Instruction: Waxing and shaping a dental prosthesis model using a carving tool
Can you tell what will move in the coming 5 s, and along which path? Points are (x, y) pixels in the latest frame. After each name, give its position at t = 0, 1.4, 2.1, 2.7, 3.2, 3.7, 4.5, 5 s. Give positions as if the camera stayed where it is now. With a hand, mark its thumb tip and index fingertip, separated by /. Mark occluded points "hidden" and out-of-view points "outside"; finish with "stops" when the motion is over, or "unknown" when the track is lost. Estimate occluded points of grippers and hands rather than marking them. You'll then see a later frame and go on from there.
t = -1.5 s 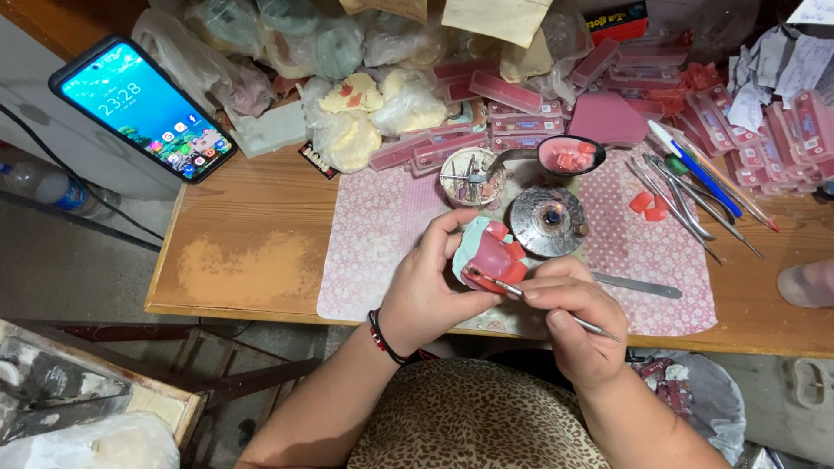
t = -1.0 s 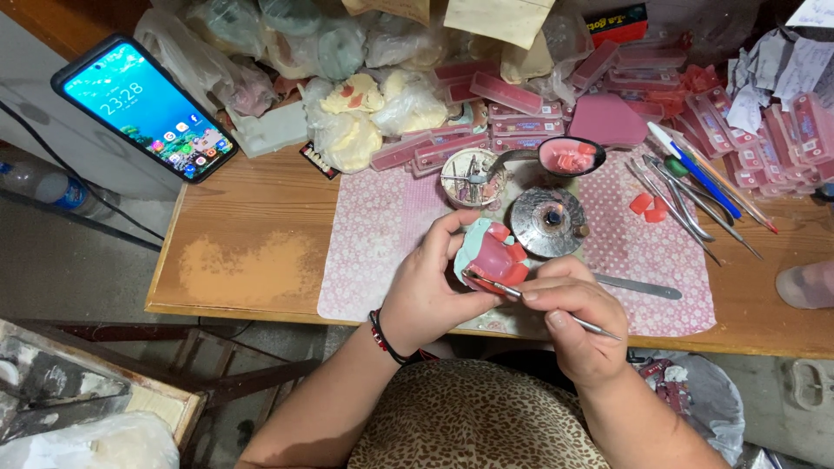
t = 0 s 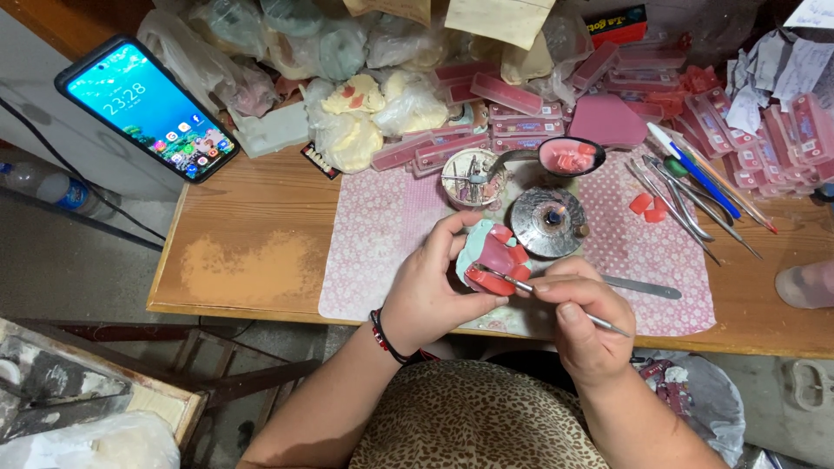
green dental model with red wax: (491, 258) (491, 259) (490, 259) (491, 258) (491, 258) (489, 255) (471, 255) (477, 262)
metal wax carving tool: (553, 300) (559, 307) (548, 301) (554, 317) (656, 220) (659, 213) (636, 241) (633, 244)
left hand: (505, 302)/(481, 219) (504, 300)/(479, 221) (504, 302)/(479, 221) (505, 300)/(480, 221) (505, 300)/(483, 221) (501, 291)/(481, 211) (494, 291)/(472, 225) (491, 296)/(466, 228)
right hand: (563, 310)/(536, 291) (568, 315)/(544, 303) (557, 316)/(534, 299) (565, 323)/(542, 306) (659, 223)/(648, 210) (657, 211)/(650, 198) (652, 240)/(641, 234) (649, 240)/(636, 237)

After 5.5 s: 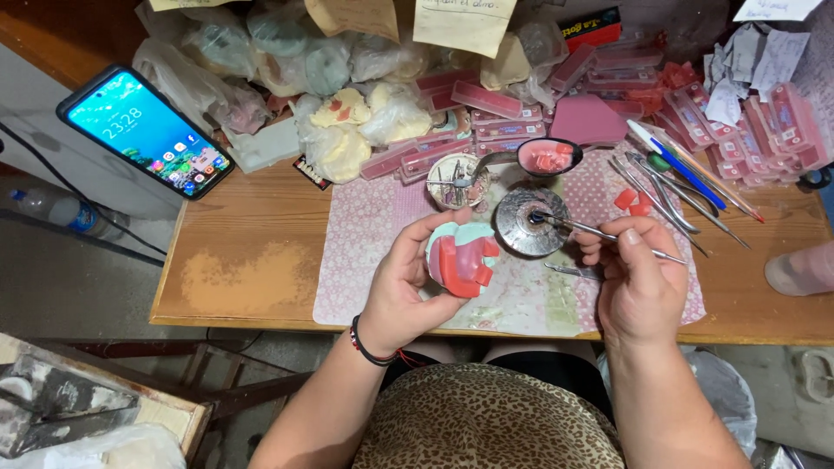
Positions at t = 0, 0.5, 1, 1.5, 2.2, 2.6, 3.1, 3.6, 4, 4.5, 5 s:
green dental model with red wax: (461, 258) (463, 261) (479, 256) (474, 253) (472, 252) (475, 256) (471, 256) (470, 255) (466, 263) (468, 254) (474, 260)
metal wax carving tool: (610, 238) (610, 239) (613, 242) (628, 253) (599, 253) (602, 251) (638, 234) (597, 212) (613, 216) stops
flat steel scalpel: (579, 272) (579, 272) (579, 272) (579, 272) (579, 272) (579, 272) (579, 272) (579, 272) (609, 276) (593, 270) (569, 257)
round metal alcohol burner: (532, 220) (532, 220) (532, 220) (532, 220) (538, 199) (533, 190) stops
left hand: (478, 290)/(455, 219) (455, 296)/(472, 221) (470, 291)/(496, 214) (470, 294)/(482, 210) (472, 292)/(473, 210) (476, 296)/(478, 214) (472, 295)/(474, 211) (457, 289)/(469, 214) (451, 297)/(473, 216) (463, 282)/(472, 211) (467, 289)/(481, 223)
right hand: (622, 233)/(609, 230) (623, 236)/(603, 229) (623, 241)/(602, 231) (625, 250)/(601, 247) (606, 243)/(582, 248) (612, 237)/(589, 246) (655, 228)/(625, 225) (614, 229)/(604, 221) (614, 280)/(603, 268) (628, 283)/(596, 269) (576, 270)/(546, 259)

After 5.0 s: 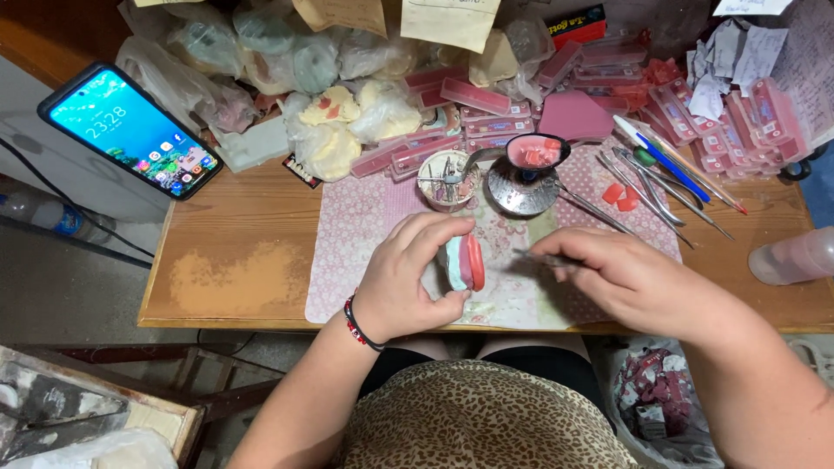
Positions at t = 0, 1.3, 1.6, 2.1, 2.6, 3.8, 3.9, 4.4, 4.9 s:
green dental model with red wax: (464, 262) (463, 263) (463, 264) (459, 258) (451, 254) (428, 275) (436, 271) (450, 267) (451, 266)
flat steel scalpel: (554, 259) (485, 258) (486, 261) (479, 271) (552, 178) (540, 178) (495, 226) (470, 249) (470, 249)
left hand: (457, 291)/(471, 225) (461, 294)/(471, 233) (462, 295)/(472, 234) (458, 291)/(464, 227) (453, 279)/(458, 224) (409, 276)/(458, 245) (423, 282)/(456, 239) (451, 294)/(454, 234) (455, 294)/(455, 235)
right hand: (564, 269)/(535, 258) (482, 295)/(520, 269) (482, 294)/(517, 269) (476, 286)/(514, 273) (573, 175)/(612, 198) (574, 189)/(561, 177) (534, 235)/(515, 228) (465, 313)/(516, 264) (466, 311)/(517, 268)

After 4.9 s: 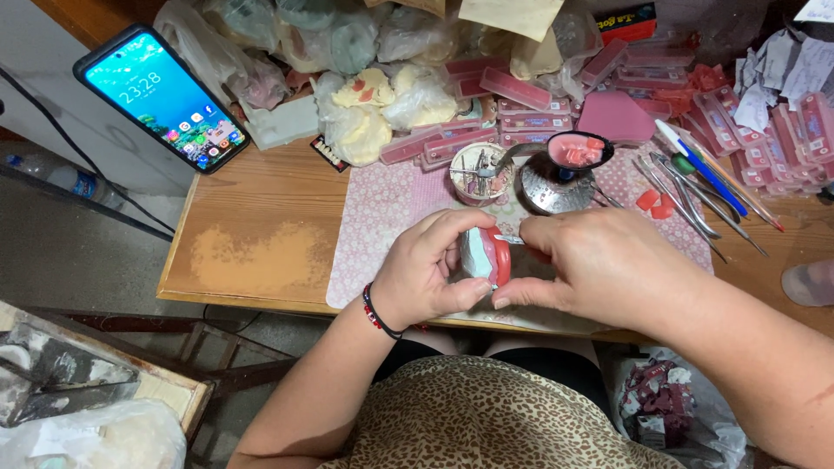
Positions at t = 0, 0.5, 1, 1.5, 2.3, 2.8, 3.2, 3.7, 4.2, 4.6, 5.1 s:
green dental model with red wax: (485, 257) (489, 257) (491, 256) (491, 255) (488, 251) (486, 246) (484, 243) (481, 240) (481, 238) (477, 235) (465, 248)
flat steel scalpel: (513, 240) (518, 243) (519, 246) (522, 250) (519, 255) (516, 256) (515, 259) (512, 259) (511, 262) (537, 259) (605, 277)
thin pink wax sliver: hidden hidden hidden hidden hidden hidden hidden hidden hidden (524, 247) (576, 265)
left hand: (488, 285)/(490, 225) (492, 286)/(495, 229) (494, 285)/(497, 229) (495, 286)/(495, 228) (492, 277)/(493, 225) (489, 271)/(490, 222) (489, 267)/(489, 221) (484, 262)/(485, 219) (482, 258)/(483, 215) (478, 251)/(480, 209) (441, 237)/(491, 201)
right hand: (495, 304)/(549, 265) (498, 302)/(554, 272) (501, 300)/(557, 277) (503, 299)/(555, 274) (500, 290)/(555, 268) (496, 286)/(551, 271) (497, 281)/(548, 271) (494, 275)/(545, 270) (491, 269)/(545, 274) (506, 263)/(569, 272) (577, 275)/(632, 302)

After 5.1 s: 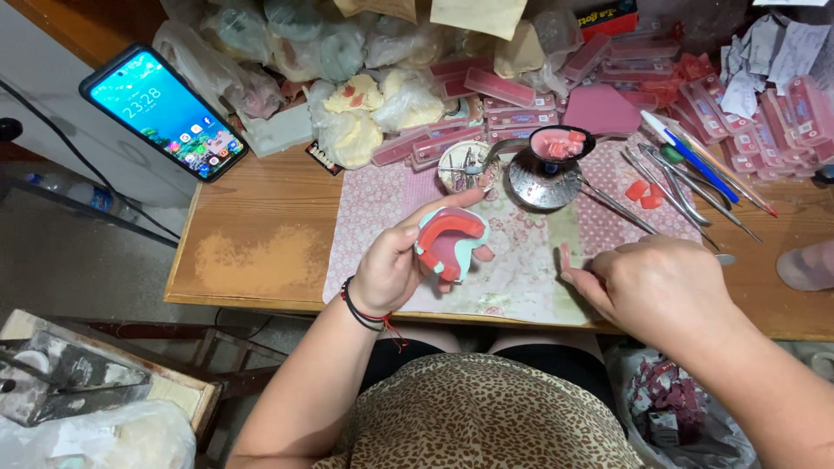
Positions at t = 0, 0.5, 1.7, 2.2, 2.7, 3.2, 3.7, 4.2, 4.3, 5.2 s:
green dental model with red wax: (450, 242) (456, 241) (453, 236) (451, 225) (450, 234) (454, 230) (442, 219) (446, 222) (452, 221) (499, 230)
metal wax carving tool: (623, 210) (623, 210) (623, 210) (623, 210) (623, 210) (621, 212) (661, 230) (641, 192) (629, 191) (626, 197)
flat steel scalpel: (593, 267) (637, 255) (690, 111) (667, 127) (587, 252) (601, 225) stops
left hand: (424, 232)/(476, 196) (433, 231)/(481, 200) (429, 233)/(469, 190) (426, 242)/(452, 176) (456, 276)/(455, 192) (460, 273)/(457, 188) (432, 245)/(440, 191) (449, 261)/(455, 189) (476, 272)/(466, 187) (501, 242)/(499, 203)
right hand: (565, 266)/(621, 292) (597, 277)/(596, 246) (596, 146)/(608, 136) (616, 135)/(637, 134) (598, 255)/(592, 251) (648, 238)/(650, 238) (645, 252)/(650, 220) (630, 179)/(614, 174) (631, 178)/(610, 175) (626, 191)/(612, 183)

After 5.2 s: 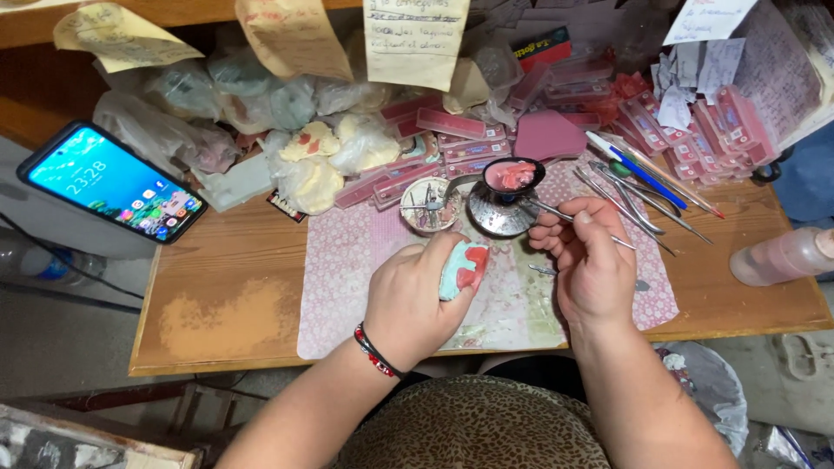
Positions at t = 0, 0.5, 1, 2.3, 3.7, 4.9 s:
metal wax carving tool: (580, 224) (576, 225) (575, 220) (580, 223) (583, 243) (532, 284)
left hand: (467, 282)/(461, 243) (460, 279)/(454, 236) (462, 281)/(456, 236) (457, 275)/(452, 230) stops
right hand: (580, 218)/(566, 209) (575, 220)/(562, 208) (583, 211)/(560, 205) (591, 214)/(566, 207) (596, 234)/(570, 231) (546, 294)/(521, 287)

